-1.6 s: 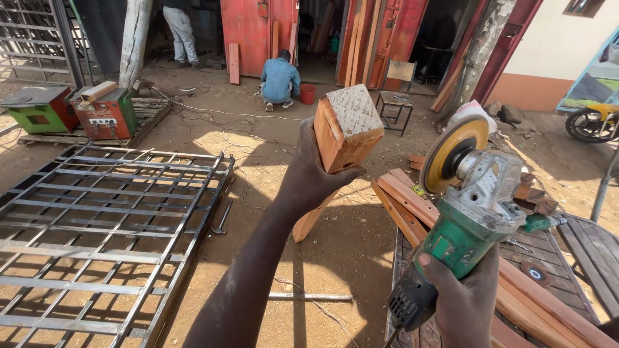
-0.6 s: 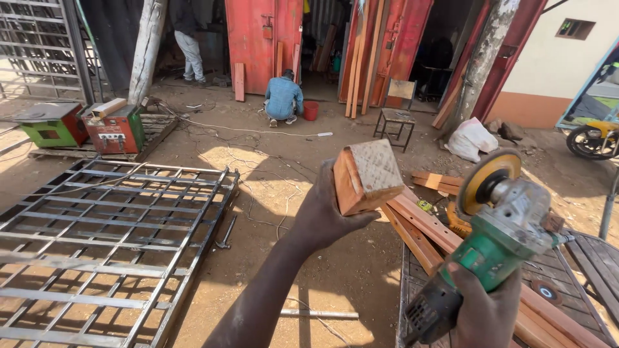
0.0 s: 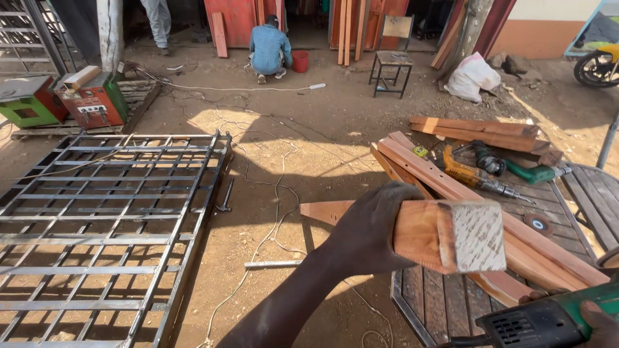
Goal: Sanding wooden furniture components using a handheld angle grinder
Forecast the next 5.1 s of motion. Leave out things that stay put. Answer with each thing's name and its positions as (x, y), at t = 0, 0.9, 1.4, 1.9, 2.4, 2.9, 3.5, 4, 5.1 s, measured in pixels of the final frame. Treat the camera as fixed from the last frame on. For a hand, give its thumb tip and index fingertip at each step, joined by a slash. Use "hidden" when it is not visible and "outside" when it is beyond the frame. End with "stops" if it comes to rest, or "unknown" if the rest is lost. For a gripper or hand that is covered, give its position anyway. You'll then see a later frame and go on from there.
green angle grinder with yellow sanding disc: (575, 317) outside outside outside (602, 337) outside (593, 313) (563, 289) hidden
straight tapered wooden leg: (392, 224) (394, 150) (409, 123) (421, 103) (523, 146) (499, 148) (475, 150) stops
left hand: (426, 259)/(418, 198) (420, 123)/(403, 99) unknown
right hand: (586, 287)/(549, 292) outside outside outside (612, 328)/(591, 340) outside (612, 308)/(590, 310) (576, 304)/(552, 297) unknown

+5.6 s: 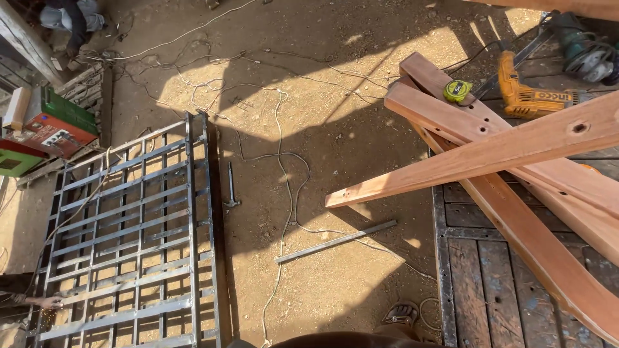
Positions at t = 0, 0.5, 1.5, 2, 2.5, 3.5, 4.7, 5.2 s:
straight tapered wooden leg: (571, 130) (571, 130) outside (608, 109) outside outside outside outside

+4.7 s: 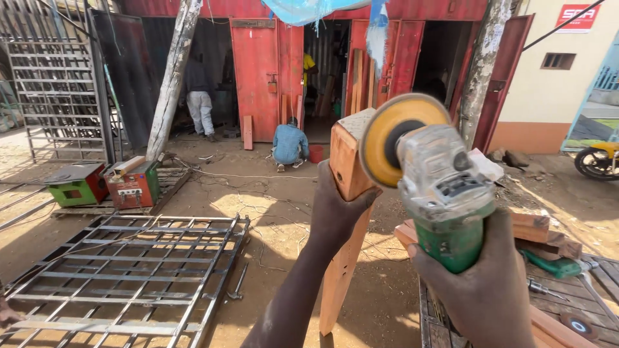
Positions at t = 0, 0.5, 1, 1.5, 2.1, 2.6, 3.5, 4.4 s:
green angle grinder with yellow sanding disc: (447, 220) (483, 226) (480, 220) (500, 223) (537, 227) (474, 214) (538, 222) outside
straight tapered wooden leg: (348, 232) (369, 232) (386, 229) (394, 231) (347, 213) (369, 227) (378, 230) (376, 277)
left hand: (378, 191)/(345, 171) (398, 196)/(367, 174) (417, 199)/(389, 171) (422, 200)/(395, 173) (366, 172)/(318, 161) (394, 195)/(354, 172) (402, 214)/(367, 180) (419, 280)/(362, 205)
right hand: (415, 252)/(469, 233) (447, 252)/(499, 223) (449, 245)/(505, 232) (468, 243)/(518, 226) (494, 250)/(546, 214) (446, 241)/(479, 198) (513, 241)/(522, 214) outside

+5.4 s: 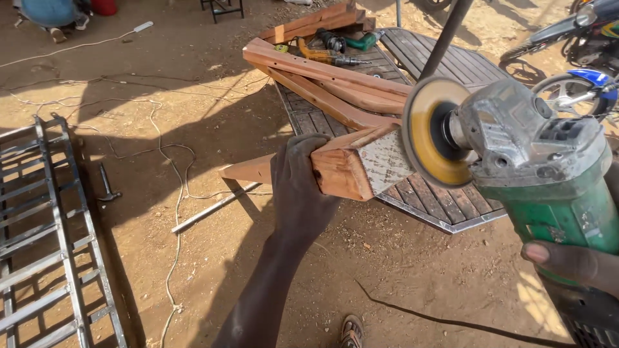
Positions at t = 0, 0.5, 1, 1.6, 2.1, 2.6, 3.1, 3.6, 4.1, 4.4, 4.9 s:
green angle grinder with yellow sanding disc: (556, 203) (574, 249) (546, 253) (544, 250) (552, 251) (533, 234) (530, 247) (532, 259) (550, 259) (505, 263) (433, 211)
straight tapered wooden leg: (295, 168) (321, 173) (312, 171) (312, 179) (309, 176) (312, 181) (301, 178) (306, 175) (303, 170) (276, 147) (234, 53)
left hand: (343, 173)/(323, 143) (361, 188)/(357, 157) (359, 186)/(351, 152) (356, 192)/(350, 159) (355, 189)/(342, 155) (356, 188)/(342, 161) (349, 185)/(340, 156) (365, 184)/(350, 149) (350, 176)/(337, 145) (320, 158)/(285, 111) (239, 22)/outside
right hand: (516, 241)/(523, 169) (534, 280)/(561, 217) (509, 279)/(538, 201) (506, 277)/(543, 214) (511, 276)/(536, 213) (503, 263)/(524, 201) (489, 276)/(513, 200) (492, 287)/(532, 211) (511, 271)/(544, 225) (478, 277)/(505, 255) (419, 220)/(429, 205)

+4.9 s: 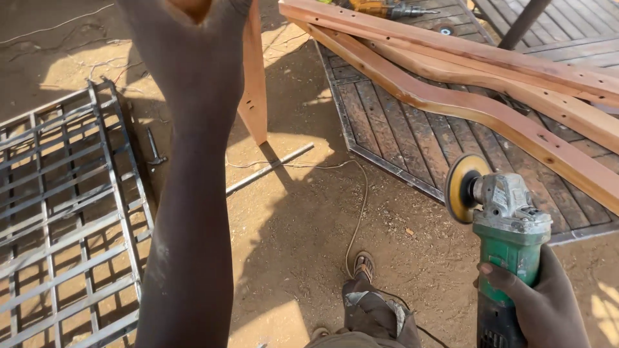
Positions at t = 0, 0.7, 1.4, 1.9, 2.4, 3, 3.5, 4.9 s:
green angle grinder with yellow sanding disc: (507, 256) (460, 117) (410, 58) (419, 57) (411, 99) (429, 141) hidden (467, 128)
straight tapered wooden leg: (242, 48) (151, 16) outside outside outside (472, 38) (516, 60) (439, 4)
curved wooden leg: (455, 102) (455, 102) (455, 102) (455, 102) (455, 102) (455, 102) (455, 102) (428, 140)
left hand: outside outside (216, 8)/(190, 1) outside (319, 9)/outside (389, 13)/outside (464, 40)/(471, 27) (374, 147)/(394, 129)
right hand: (485, 267)/(501, 245) (448, 127)/(456, 123) (395, 63)/(403, 71) (410, 53)/(416, 62) (403, 89)/(405, 103) (421, 130)/(421, 146) unknown

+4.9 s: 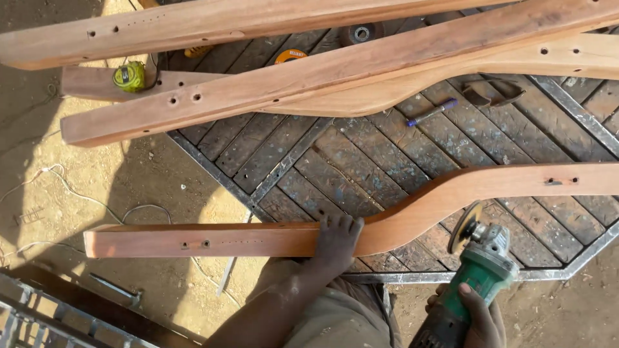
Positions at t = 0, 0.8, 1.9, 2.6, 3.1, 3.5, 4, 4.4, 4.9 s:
green angle grinder with yellow sanding disc: (474, 282) (472, 289) outside (320, 315) (200, 294) (258, 299) (203, 280) (217, 288) (174, 286)
curved wooden leg: (406, 220) (491, 220) (452, 240) stops
left hand: (350, 259)/(358, 223) (364, 253)/(369, 223) outside (228, 334)/(231, 319) (144, 268)/(153, 263) (161, 257)/(164, 237) (143, 235)/(183, 230) (137, 234)/(184, 232) (145, 233)/(189, 232)
right hand: (464, 289)/(462, 281) (462, 295)/(438, 298) outside (297, 317)/(322, 316) (184, 312)/(216, 293) (236, 306)/(267, 300) (187, 295)/(214, 281) (198, 300)/(227, 290) (162, 304)/(189, 286)

